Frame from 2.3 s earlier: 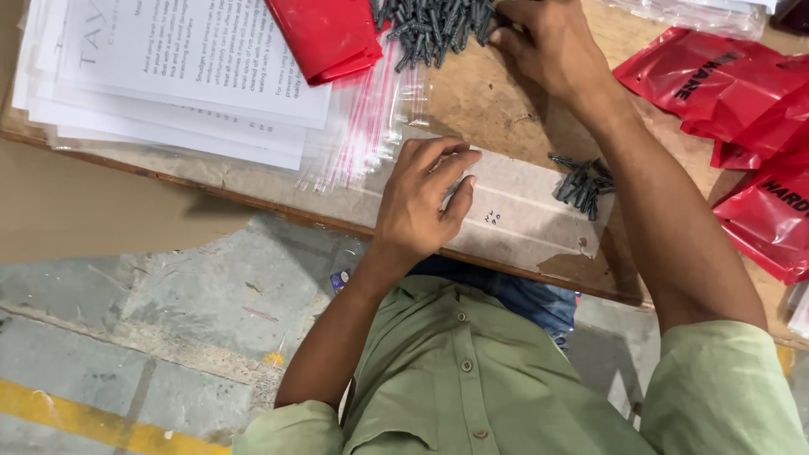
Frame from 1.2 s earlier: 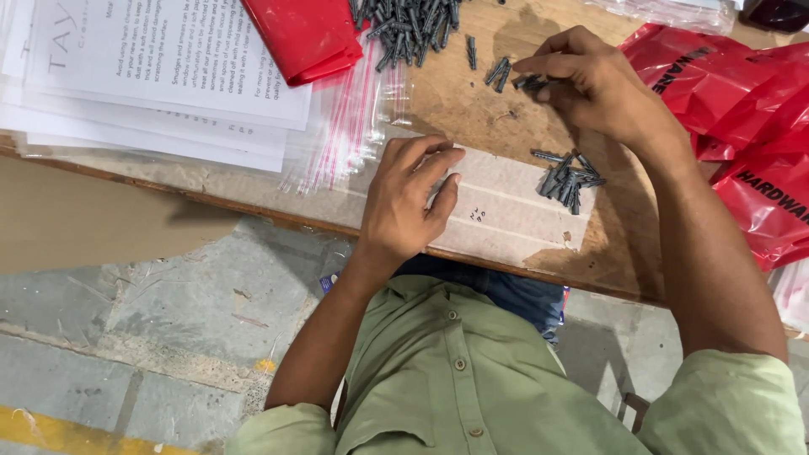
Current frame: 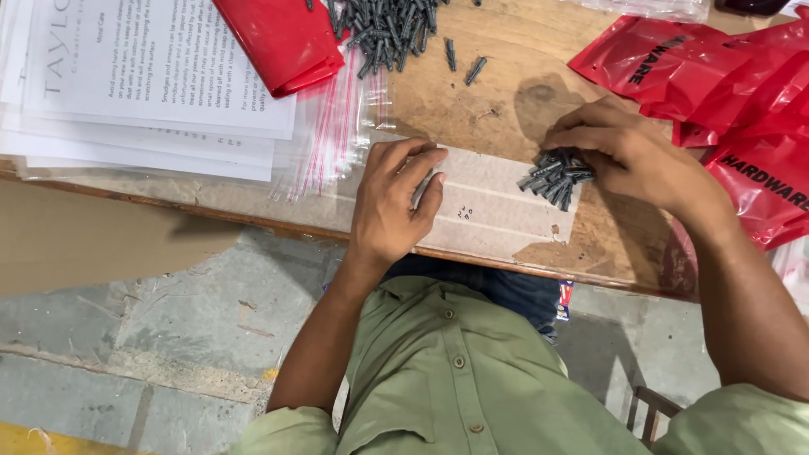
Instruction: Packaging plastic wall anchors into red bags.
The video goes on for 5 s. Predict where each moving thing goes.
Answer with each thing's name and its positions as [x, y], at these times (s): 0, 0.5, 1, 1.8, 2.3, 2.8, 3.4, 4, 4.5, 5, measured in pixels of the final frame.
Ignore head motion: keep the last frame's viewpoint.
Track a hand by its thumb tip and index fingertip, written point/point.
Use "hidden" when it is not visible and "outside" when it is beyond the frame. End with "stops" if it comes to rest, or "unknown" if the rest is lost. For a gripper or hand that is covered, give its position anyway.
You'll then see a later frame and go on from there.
bunch of grey wall anchors: [556, 176] [548, 186] hidden hidden hidden [717, 202] [691, 191] [678, 196] stops
small red plastic bag: hidden hidden [265, 11] outside [278, 8] [541, 179] [519, 177] [528, 168] [524, 176] [515, 155]
left hand: [438, 177]/[440, 152] [395, 145]/[394, 116] [292, 56]/[285, 58] outside [303, 53]/[265, 74] [566, 210]/[601, 177] [563, 198]/[552, 185] [549, 189]/[539, 185] [535, 194]/[525, 185] [552, 165]/[540, 161]
right hand: [591, 174]/[544, 153] [541, 201]/[538, 180] [541, 188]/[557, 178] [544, 177]/[565, 173] [612, 139]/[612, 154] [711, 157]/[693, 179] [682, 153]/[658, 160] [676, 156]/[656, 152] stops

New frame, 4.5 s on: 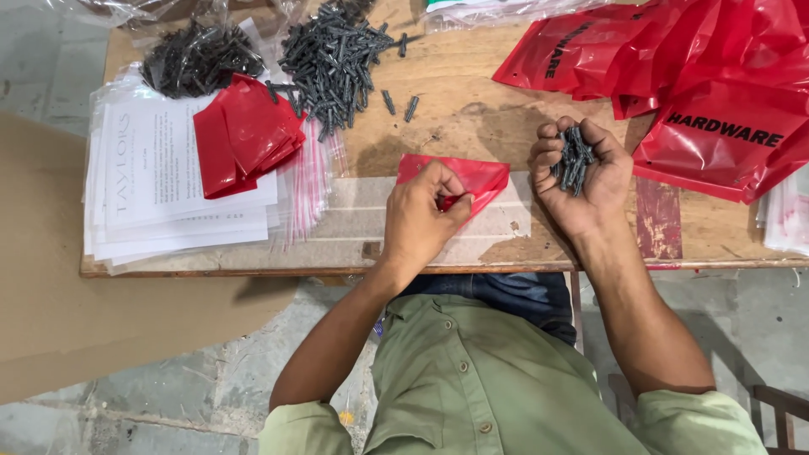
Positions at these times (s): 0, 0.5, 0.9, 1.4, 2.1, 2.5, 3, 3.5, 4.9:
bunch of grey wall anchors: [571, 159] [566, 159] [562, 153] [560, 149] [552, 147] [541, 153] [532, 158] hidden hidden
small red plastic bag: [453, 185] [441, 170] [454, 183] [460, 213] [475, 182] [475, 189] [478, 187] [487, 175] [623, 149]
left hand: [468, 197]/[455, 192] [475, 169]/[465, 169] [474, 175]/[476, 156] [465, 205]/[483, 181] [508, 205]/[507, 164] [510, 202]/[507, 151] [515, 199]/[507, 157] [517, 194]/[504, 135] [412, 215]/[413, 201]
right hand: [587, 122]/[568, 127] [581, 126]/[563, 127] [583, 119]/[564, 120] [580, 113]/[561, 116] [568, 106]/[548, 111] [570, 111]/[547, 119] [555, 118]/[542, 122] [588, 112]/[537, 96] [605, 180]/[606, 153]

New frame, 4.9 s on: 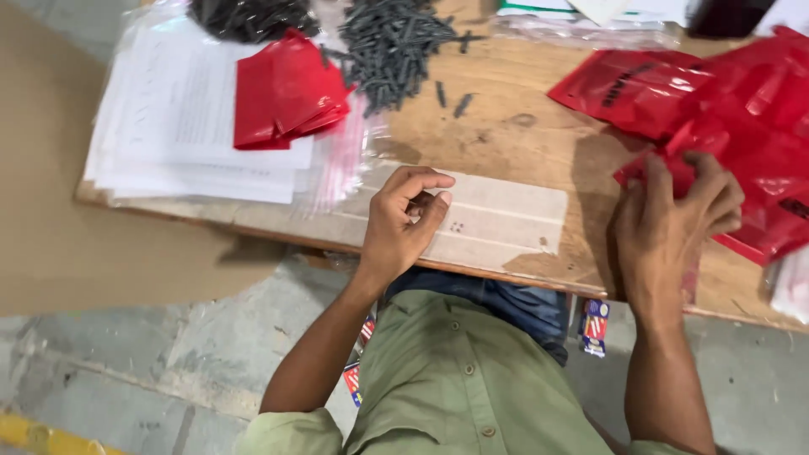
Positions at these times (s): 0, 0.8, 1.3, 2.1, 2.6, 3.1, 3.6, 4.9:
small red plastic bag: hidden hidden [222, 101] [452, 169] [464, 183] [465, 189] [464, 190] [455, 193]
left hand: [449, 198]/[453, 184] [365, 188]/[352, 166] [188, 122]/[185, 115] [446, 195]/[410, 165] [439, 186]/[436, 177] [434, 188]/[431, 177] stops
right hand: [638, 200]/[647, 174] [383, 39]/outside [433, 27]/[441, 2] [478, 188]/[475, 185] [435, 144]/[431, 91] [340, 55]/[348, 23] [346, 11]/[365, 10] [465, 12]/[469, 41]

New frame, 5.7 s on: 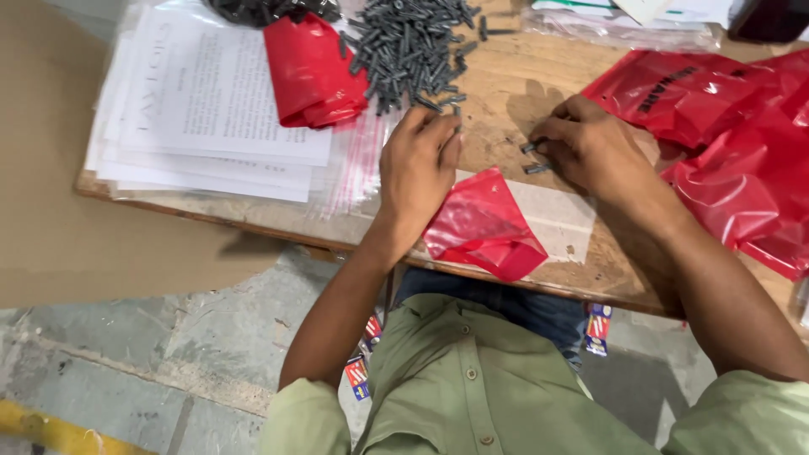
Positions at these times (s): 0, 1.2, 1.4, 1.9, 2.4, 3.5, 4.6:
bunch of grey wall anchors: [535, 155] [440, 164] [422, 168] [419, 168] stops
left hand: [461, 138]/[456, 123] [404, 145]/[440, 137] [381, 150]/[421, 139] [379, 153]/[418, 141] [376, 155]/[416, 141] [376, 153]/[416, 135] [383, 155]/[417, 135]
right hand: [548, 153]/[537, 134] [475, 110]/[472, 83] [451, 104]/[447, 89] [464, 118]/[457, 105] [457, 102]/[463, 92] [485, 118]/[503, 109] [479, 115]/[487, 109]

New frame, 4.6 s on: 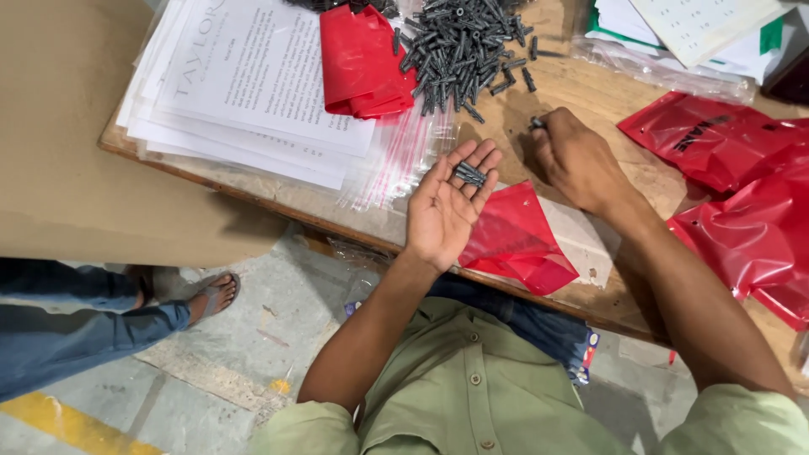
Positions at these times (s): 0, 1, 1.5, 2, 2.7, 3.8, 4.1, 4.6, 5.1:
small bunch of grey wall anchors: hidden hidden hidden [508, 84] [524, 130] [500, 126] [493, 125] [543, 145] [545, 143]
right hand: [539, 134]/[546, 130] [491, 164]/[482, 146] [542, 87]/[547, 81] [517, 97]/[510, 81] [537, 128]/[538, 120] [483, 120]/[482, 104] [508, 133]/[510, 123] [566, 125]/[560, 117] [485, 123]/[493, 118]

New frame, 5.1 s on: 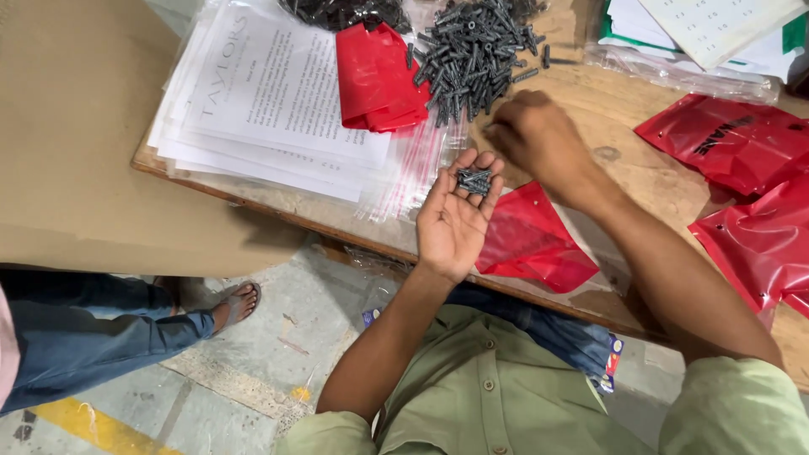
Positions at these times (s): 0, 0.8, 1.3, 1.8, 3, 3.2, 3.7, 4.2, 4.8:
bunch of grey wall anchors: [474, 181] [477, 181] [480, 181] [481, 180] [481, 173] [487, 181] stops
small bunch of grey wall anchors: [553, 150] [557, 147] [567, 146] [567, 146] hidden hidden [567, 146] [619, 132] [600, 135]
left hand: [439, 172]/[470, 153] [445, 171]/[474, 155] [447, 171]/[478, 155] [448, 170]/[479, 154] [483, 176]/[487, 152] [482, 183]/[491, 151] [468, 179]/[494, 150] stops
right hand: [491, 133]/[499, 127] [574, 150]/[573, 138] [593, 134]/[596, 127] [606, 135]/[598, 126] [565, 148]/[571, 141] [572, 152]/[573, 140] [579, 158]/[583, 144] [624, 119]/[618, 120] [705, 102]/[598, 103]

